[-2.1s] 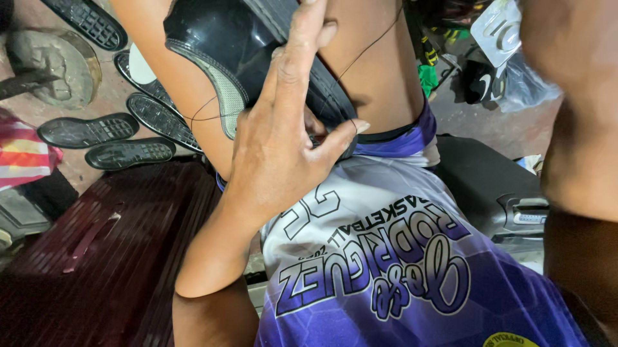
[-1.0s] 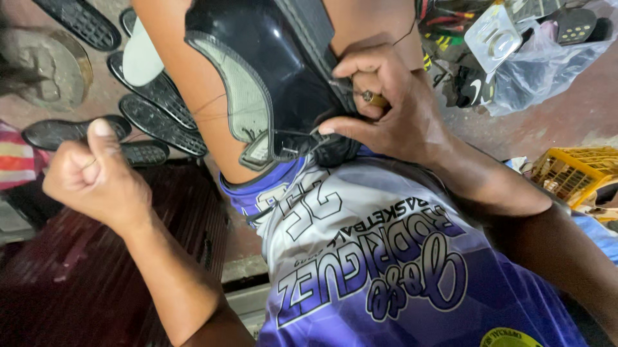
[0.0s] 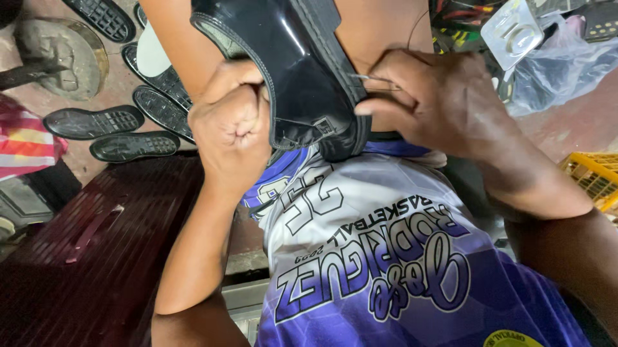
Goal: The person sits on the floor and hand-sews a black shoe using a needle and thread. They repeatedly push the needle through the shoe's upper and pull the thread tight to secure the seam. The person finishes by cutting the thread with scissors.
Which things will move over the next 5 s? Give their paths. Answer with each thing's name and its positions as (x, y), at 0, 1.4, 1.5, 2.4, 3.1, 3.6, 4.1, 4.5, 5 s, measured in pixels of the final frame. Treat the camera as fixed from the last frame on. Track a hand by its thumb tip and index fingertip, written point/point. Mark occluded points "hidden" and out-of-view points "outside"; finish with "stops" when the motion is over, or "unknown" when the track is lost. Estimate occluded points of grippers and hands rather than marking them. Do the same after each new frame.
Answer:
glossy black shoe: (295, 67) (284, 53) (284, 61) (280, 56) (288, 55) (281, 56) (283, 57) (280, 58) (285, 57)
wooden-handled sewing awl: (384, 85) (370, 88) (369, 89) (355, 82) (356, 77) (342, 72) (338, 76) (342, 74) (340, 63)
black thread: (413, 34) (395, 45) (395, 49) (395, 49) hidden hidden (197, 95) stops
left hand: (267, 96)/(256, 111) (294, 91)/(289, 74) (293, 94)/(289, 79) (287, 90)/(287, 78) (256, 99)/(277, 69) (281, 96)/(274, 86) (282, 99)/(278, 85) (251, 98)/(241, 96) (67, 108)/(49, 112)
right hand: (360, 108)/(376, 74) (421, 70)/(394, 54) (399, 95)/(371, 78) (367, 119)/(354, 77) (383, 73)/(368, 70) (371, 68)/(358, 62) (352, 77)/(352, 59) (348, 79)/(361, 64) (346, 60)/(354, 56)

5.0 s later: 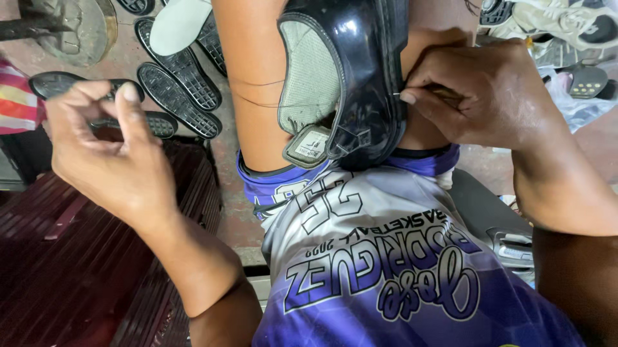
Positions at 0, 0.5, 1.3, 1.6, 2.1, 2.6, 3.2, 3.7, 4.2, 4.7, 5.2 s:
glossy black shoe: (352, 77) (361, 80) (291, 65) (314, 76) (356, 94) (400, 142) (394, 104) (383, 92) (394, 91) (385, 104) (344, 86)
wooden-handled sewing awl: (406, 93) (443, 104) hidden hidden hidden (500, 133) (496, 144) (491, 155) (491, 145) (491, 133) (420, 125)
black thread: (253, 96) hidden hidden hidden hidden (444, 119) (443, 137) (429, 148) (438, 135) (450, 119) (257, 98)
left hand: (129, 92)/(110, 92) (324, 119)/(315, 114) (292, 111)/(295, 107) unknown
right hand: (411, 91)/(422, 91) (423, 103)/(433, 101) (427, 125)/(421, 103) (427, 141)/(445, 131) (420, 144)/(436, 133) (491, 144)/(544, 148) (444, 177)/(463, 147) (449, 159)/(452, 150) unknown

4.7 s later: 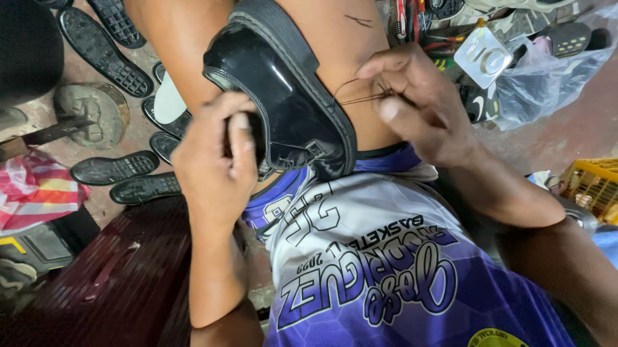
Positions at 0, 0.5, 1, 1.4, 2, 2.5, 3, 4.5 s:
glossy black shoe: (282, 94) (270, 95) (275, 95) (283, 89) (257, 76) (271, 77) (269, 82) (275, 86)
wooden-handled sewing awl: (388, 94) (346, 110) (361, 107) (362, 100) hidden hidden (331, 99) (313, 89)
black thread: (352, 94) (212, 126) (200, 109) (213, 107) (330, 43) (354, 53) (365, 66) (195, 114)
left hand: (250, 121)/(256, 110) (159, 133)/(150, 173) (278, 128)/(268, 120) (267, 124)/(259, 129) (264, 121)/(265, 119) (262, 126)/(266, 99) (283, 108)/(280, 93) (268, 114)/(266, 105)
right hand: (372, 113)/(362, 80) (312, 139)/(322, 89) (356, 143)/(343, 68) (347, 114)/(361, 103) (281, 95)/(300, 100) (400, 23)/(381, 29) (360, 106)/(335, 92) (323, 91)/(327, 78)

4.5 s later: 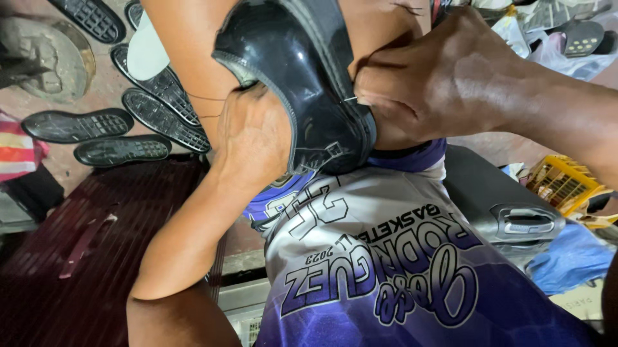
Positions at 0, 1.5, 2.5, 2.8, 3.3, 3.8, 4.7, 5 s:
glossy black shoe: (304, 82) (310, 110) (302, 113) (299, 127) (323, 100) (338, 107) (340, 124) (371, 141)
wooden-handled sewing awl: (355, 98) (361, 113) (393, 100) (450, 72) (431, 127) (451, 130) hidden hidden
black thread: (203, 104) (209, 130) (379, 96) (396, 85) (393, 121) (399, 125) (383, 74) (378, 91)
left hand: (292, 114)/(291, 104) (289, 119)/(294, 93) (290, 112)/(283, 123) (281, 128)/(277, 120) (396, 135)/(394, 128) (369, 144)/(392, 91) (388, 155)/(359, 65) (315, 146)/(318, 130)
right hand: (367, 102)/(375, 88) (377, 110)/(379, 111) (381, 120)/(424, 92) (444, 98)/(475, 84) (408, 138)/(444, 117) (415, 141)/(418, 137) (475, 92)/(470, 84) (417, 127)/(410, 100)

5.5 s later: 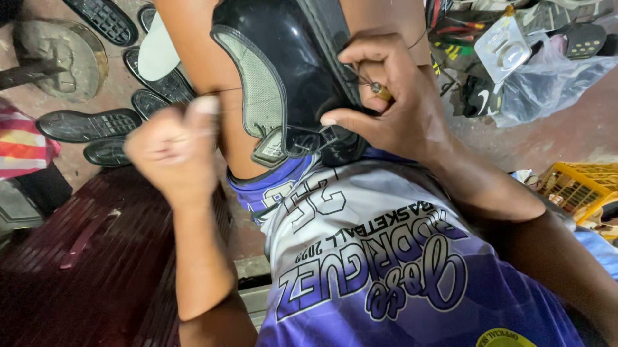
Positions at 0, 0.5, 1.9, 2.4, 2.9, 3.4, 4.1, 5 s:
glossy black shoe: (295, 69) (306, 73) (321, 71) (306, 83) (306, 83) (327, 61) (310, 46) (324, 60)
wooden-handled sewing awl: (379, 90) (398, 92) (439, 71) (445, 73) (451, 76) (457, 78) (395, 47) (386, 77)
black thread: (227, 91) (375, 71) (387, 75) (385, 67) (381, 73) (409, 69) (405, 7) (410, 57)
left hand: (209, 105)/(183, 152) (283, 121)/(278, 101) (289, 111)/(271, 125) (240, 140)/(225, 129) (220, 116)/(220, 96) (289, 93)/(274, 113) (288, 87)/(269, 103) (336, 105)/(330, 79)
right hand: (329, 119)/(354, 59) (375, 132)/(385, 38) (405, 76)/(413, 79) (432, 37)/(428, 48) (429, 47)/(427, 59) (476, 40)/(460, 52) (373, 57)/(388, 75) (457, 79)/(434, 71)

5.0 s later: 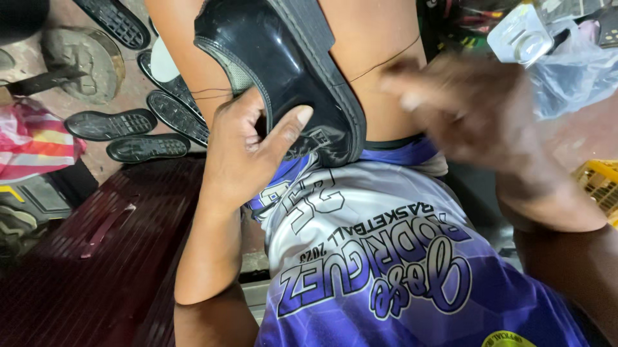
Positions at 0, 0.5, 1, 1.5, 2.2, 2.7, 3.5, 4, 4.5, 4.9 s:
glossy black shoe: (288, 69) (283, 71) (276, 72) (279, 73) (287, 81) (283, 84) (283, 74) (282, 84) (292, 92) (287, 91)
wooden-handled sewing awl: (353, 85) (353, 98) (338, 90) (334, 90) (336, 85) (326, 92) (338, 89) (334, 95) stops
black thread: (386, 61) (383, 60) (383, 60) (197, 97) (203, 100) (259, 110) (193, 101) (193, 106) stops
left hand: (303, 114)/(298, 87) (296, 111)/(297, 91) (292, 107)/(286, 96) (274, 116)/(279, 90) (129, 103)/(129, 119) (244, 123)/(229, 117) (262, 111)/(266, 102) (285, 109)/(284, 105) (284, 102)/(277, 109) (280, 105)/(268, 117)
right hand: (433, 84)/(405, 76) (389, 108)/(358, 91) (376, 115)/(350, 84) (361, 86)/(354, 86) (342, 81)/(354, 75) (337, 96)/(333, 87) (366, 87)/(357, 85) (356, 92)/(350, 90) (352, 96)/(346, 97) (357, 95)/(365, 90)

